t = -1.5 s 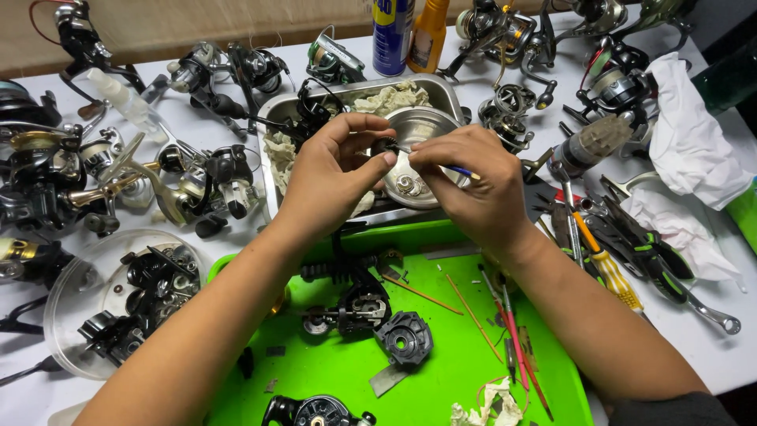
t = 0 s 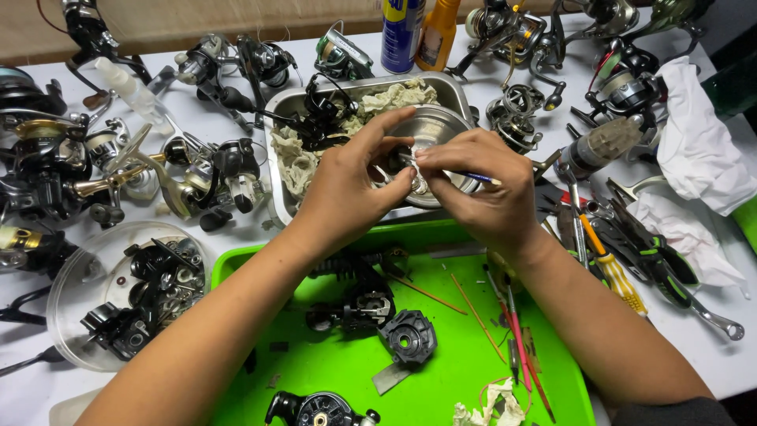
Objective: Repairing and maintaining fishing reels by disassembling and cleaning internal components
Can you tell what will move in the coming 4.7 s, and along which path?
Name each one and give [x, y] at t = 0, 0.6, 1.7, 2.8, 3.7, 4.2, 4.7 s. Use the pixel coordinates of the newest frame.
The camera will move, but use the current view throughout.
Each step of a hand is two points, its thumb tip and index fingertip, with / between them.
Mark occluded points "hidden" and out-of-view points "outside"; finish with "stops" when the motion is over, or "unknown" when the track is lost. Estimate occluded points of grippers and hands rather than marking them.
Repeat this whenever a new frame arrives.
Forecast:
thin blue-handled brush: [452, 169] [450, 174] [458, 160] [462, 157] [465, 150] [458, 155] [452, 155]
left hand: [413, 172]/[419, 105] [414, 171]/[418, 105] [415, 171]/[416, 103] [408, 164]/[399, 99] [401, 158]/[391, 104] [405, 158]/[389, 108] [400, 152]/[385, 109]
right hand: [420, 165]/[418, 167] [419, 172]/[417, 176] [432, 159]/[432, 163] [434, 153]/[437, 160] [437, 147]/[442, 148] [429, 154]/[433, 155] [429, 152]/[430, 153]

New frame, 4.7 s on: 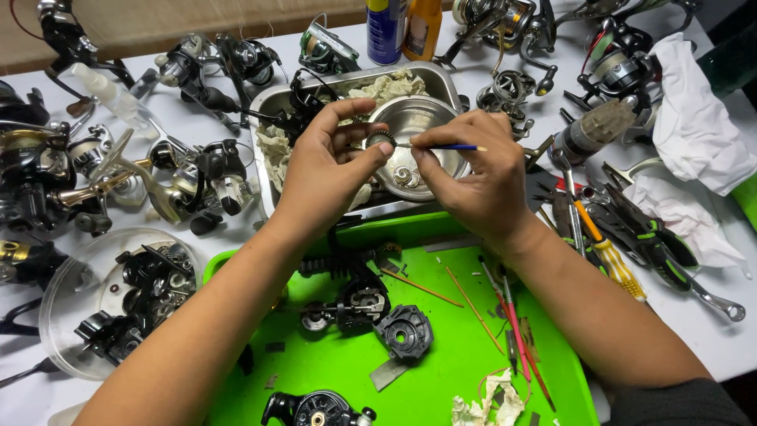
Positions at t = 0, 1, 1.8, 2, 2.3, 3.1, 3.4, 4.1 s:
right hand: [416, 145]/[418, 146] [412, 153]/[411, 159] [412, 154]/[411, 158] [409, 156]/[408, 158] [415, 149]/[416, 149] [403, 154]/[408, 157] [408, 150]/[412, 153] [410, 144]/[407, 151]

